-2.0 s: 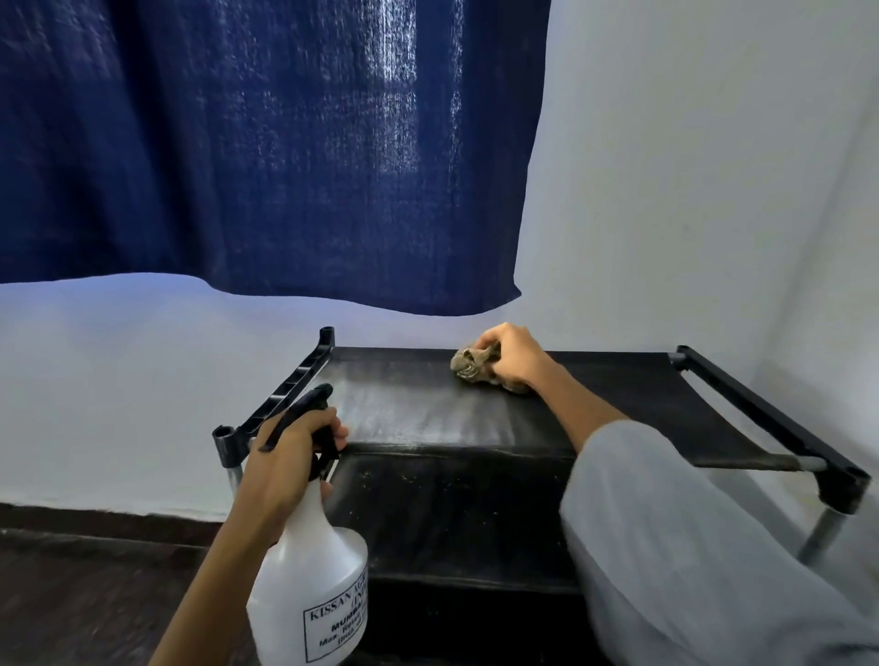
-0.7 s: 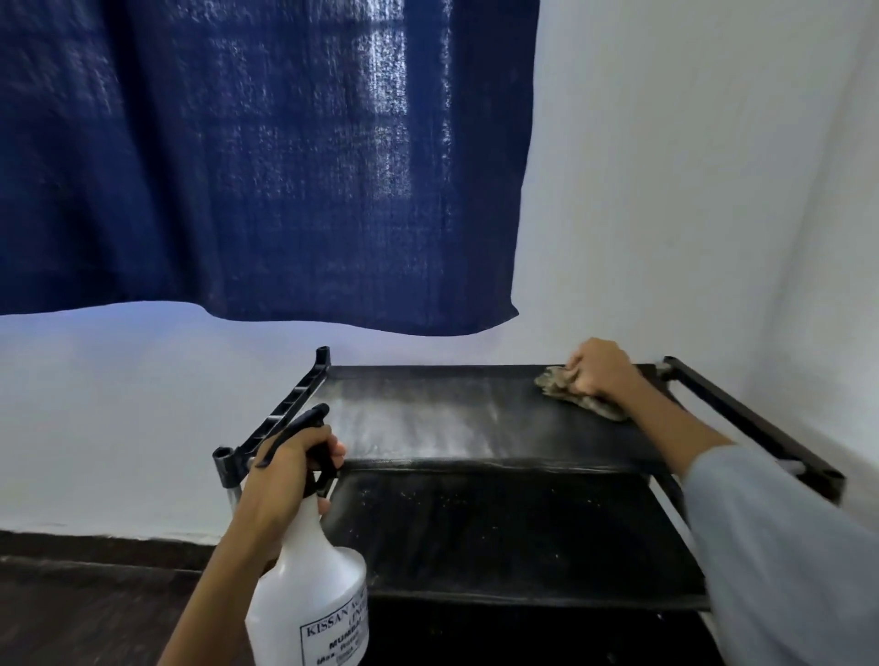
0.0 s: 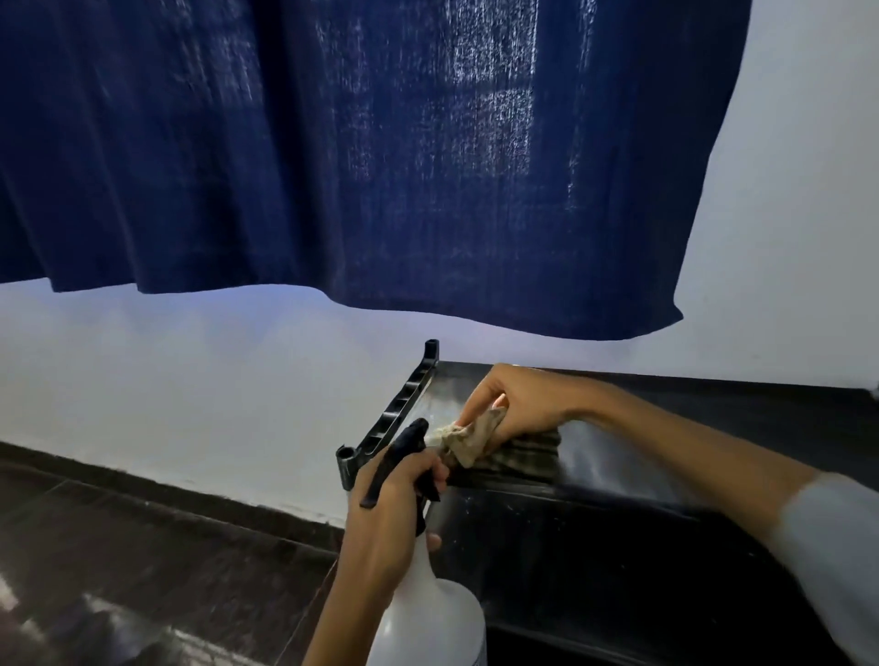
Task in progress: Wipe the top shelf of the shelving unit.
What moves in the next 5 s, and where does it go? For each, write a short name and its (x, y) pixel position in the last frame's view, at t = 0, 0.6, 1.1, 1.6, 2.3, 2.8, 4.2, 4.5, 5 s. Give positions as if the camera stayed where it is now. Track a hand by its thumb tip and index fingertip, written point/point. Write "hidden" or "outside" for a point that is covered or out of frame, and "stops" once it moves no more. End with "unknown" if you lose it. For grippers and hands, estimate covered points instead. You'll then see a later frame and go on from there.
white spray bottle with black trigger: (420, 590) (395, 597) (394, 610) (388, 610) (389, 615) (388, 621) (636, 641) (632, 632) (617, 591)
beige checkered cloth: (488, 444) (457, 440) (482, 451) (569, 460) (662, 477) (519, 452) (752, 451) (787, 478) (836, 410)
left hand: (431, 452)/(445, 473) (402, 457)/(417, 477) (404, 460)/(420, 485) (408, 453)/(421, 477) (408, 452)/(422, 470) (407, 458)/(421, 476) (646, 461)/(663, 480) (642, 455)/(661, 475) (627, 456)/(647, 476)
right hand: (481, 453)/(456, 433) (436, 441)/(415, 431) (479, 452)/(452, 447) (571, 461)/(529, 455) (654, 472)/(619, 474) (527, 456)/(495, 447) (788, 459)/(751, 438) (840, 485)/(781, 465) outside/(836, 395)

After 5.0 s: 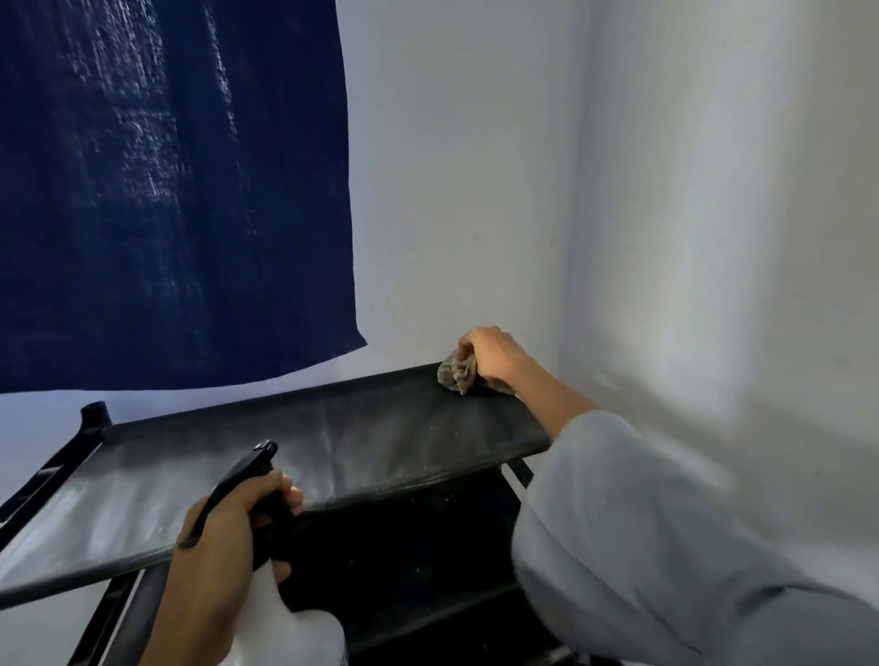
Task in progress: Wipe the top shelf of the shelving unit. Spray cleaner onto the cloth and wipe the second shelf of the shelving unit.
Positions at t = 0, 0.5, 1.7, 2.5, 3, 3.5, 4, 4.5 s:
white spray bottle with black trigger: (269, 611) (284, 646) outside outside outside outside outside outside
beige checkered cloth: (463, 373) (497, 437) (549, 386) outside outside outside (260, 649) (191, 625)
left hand: (277, 474)/(294, 486) (279, 483)/(299, 501) (146, 554)/(164, 583) outside outside outside outside outside
right hand: (481, 358)/(462, 362) (516, 421)/(477, 440) (589, 385)/(547, 373) outside (248, 646)/outside (254, 621)/outside (275, 595)/(214, 642) (173, 641)/(179, 616)

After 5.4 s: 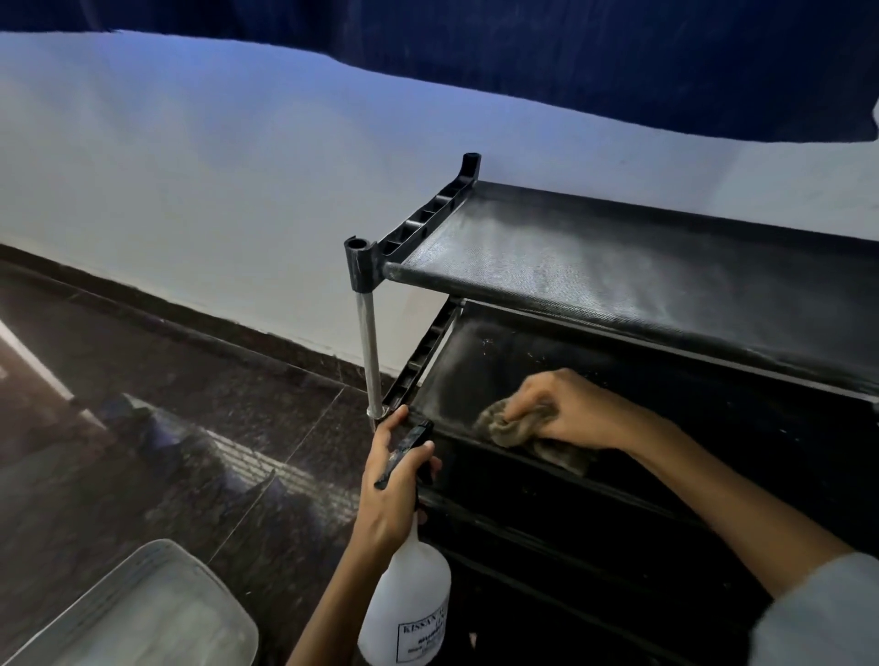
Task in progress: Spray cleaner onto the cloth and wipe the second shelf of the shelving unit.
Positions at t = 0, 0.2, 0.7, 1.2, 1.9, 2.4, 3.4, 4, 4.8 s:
white spray bottle with black trigger: (408, 566) (413, 567) (406, 574) (406, 584) (405, 589) (403, 594) (396, 602) (396, 580) (398, 559)
beige checkered cloth: (522, 428) (503, 421) (529, 433) (450, 406) (446, 396) (440, 399) (448, 392) (464, 367) (494, 332)
left hand: (425, 443)/(412, 401) (430, 446)/(411, 402) (427, 450)/(412, 405) (432, 460)/(414, 403) (434, 467)/(417, 406) (447, 467)/(414, 399) (437, 474)/(411, 404) (433, 476)/(420, 404) (432, 480)/(421, 404)
right hand: (519, 430)/(499, 418) (501, 427)/(485, 415) (533, 436)/(509, 426) (454, 400)/(435, 389) (438, 404)/(433, 389) (431, 409)/(425, 389) (443, 377)/(432, 373) (480, 357)/(455, 348) (511, 330)/(498, 326)

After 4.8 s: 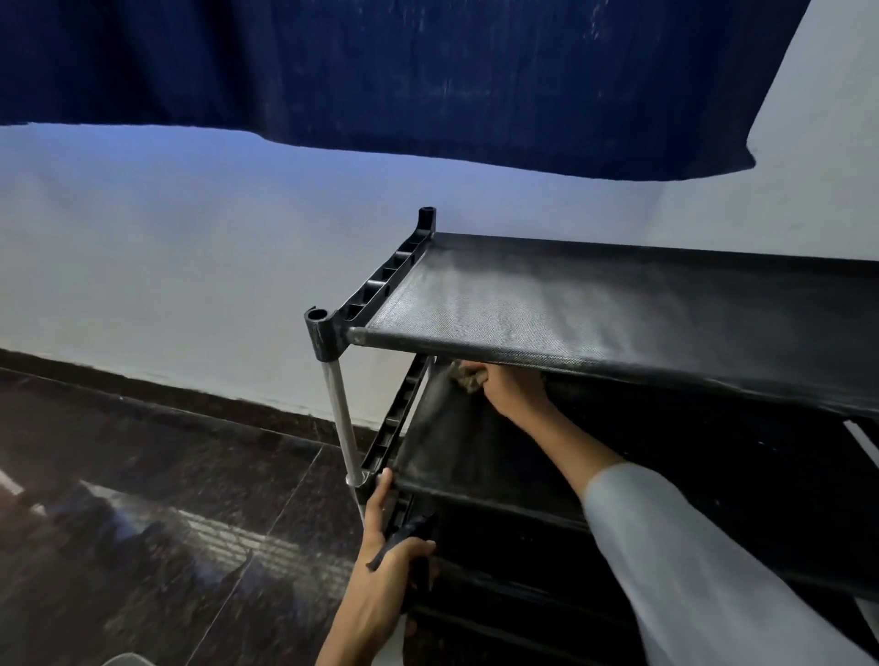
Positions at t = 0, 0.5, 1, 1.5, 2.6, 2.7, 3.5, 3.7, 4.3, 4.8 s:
white spray bottle with black trigger: (393, 643) outside (387, 647) (382, 645) outside outside outside outside outside outside
beige checkered cloth: (468, 375) (494, 471) (473, 388) (487, 388) (439, 448) (438, 456) (423, 461) (410, 444) (478, 467) (491, 473)
left hand: (421, 544)/(402, 462) (423, 550)/(399, 464) (421, 548)/(407, 468) (415, 550)/(396, 461) (422, 548)/(393, 458) (422, 549)/(396, 461) (429, 556)/(397, 460) (428, 557)/(394, 460) (432, 565)/(403, 466) (434, 565)/(399, 466)
right hand: (485, 371)/(472, 368) (512, 477)/(478, 461) (491, 390)/(469, 382) (500, 401)/(483, 391) (431, 445)/(421, 428) (445, 453)/(419, 441) (431, 443)/(394, 455) (431, 440)/(392, 434) (499, 476)/(478, 443) (508, 478)/(480, 464)

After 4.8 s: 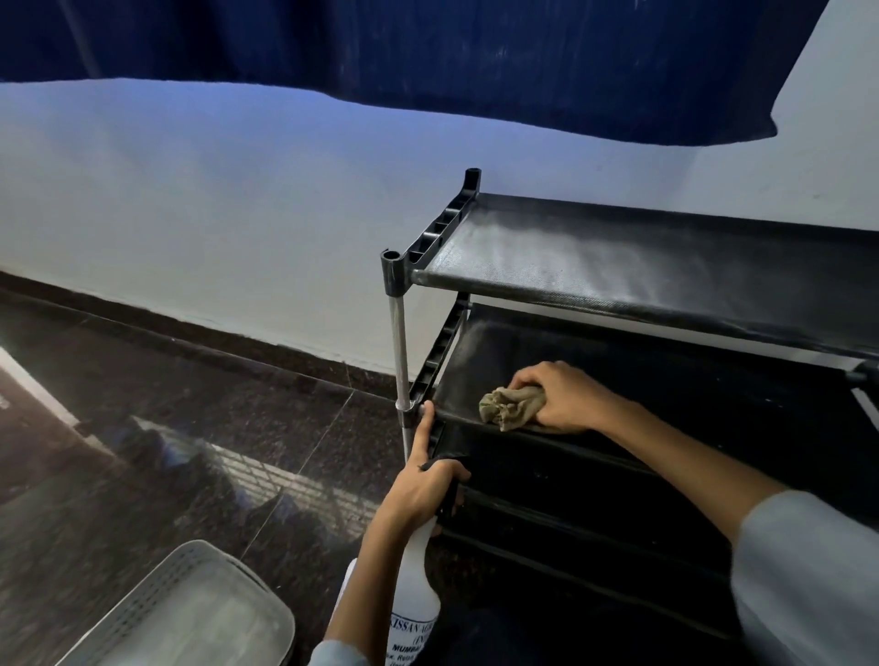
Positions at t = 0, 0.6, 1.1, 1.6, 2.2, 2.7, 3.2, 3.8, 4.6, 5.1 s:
white spray bottle with black trigger: (415, 584) (411, 579) (410, 580) (413, 581) (411, 582) (411, 585) (414, 564) (420, 546) (440, 551) (539, 507)
beige checkered cloth: (512, 406) (463, 367) (460, 377) (456, 382) (463, 393) (580, 397) (473, 347) (475, 340) (694, 429) (633, 378)
left hand: (461, 473)/(434, 394) (459, 471)/(433, 394) (460, 471)/(432, 393) (460, 473)/(433, 394) (462, 475)/(440, 396) (463, 479)/(439, 397) (462, 474)/(439, 398) (459, 481)/(442, 399) (486, 441)/(481, 404) (544, 406)/(551, 385)
right hand: (527, 411)/(503, 399) (477, 373)/(475, 349) (466, 378)/(464, 363) (466, 386)/(464, 377) (471, 394)/(469, 376) (588, 395)/(582, 377) (491, 345)/(483, 328) (494, 335)/(488, 325) (729, 419)/(707, 416) (663, 376)/(641, 363)

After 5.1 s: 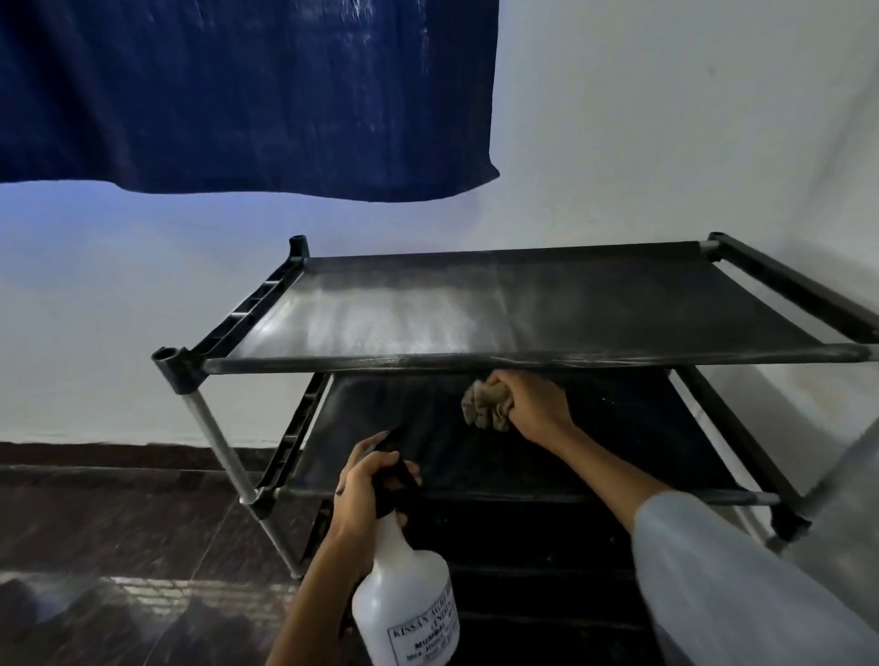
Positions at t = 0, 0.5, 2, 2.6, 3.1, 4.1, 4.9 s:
beige checkered cloth: (488, 404) (495, 460) (453, 435) (548, 462) (493, 464) (612, 403) (567, 393)
left hand: (393, 458)/(399, 434) (394, 461)/(399, 449) (394, 461)/(407, 467) (390, 462)/(404, 457) (393, 464)/(409, 465) (397, 464)/(408, 468) (403, 465)/(417, 468)
right hand: (511, 397)/(493, 388) (505, 457)/(490, 451) (464, 426)/(458, 422) (562, 459)/(535, 453) (502, 459)/(487, 457) (623, 422)/(629, 389) (581, 397)/(569, 378)

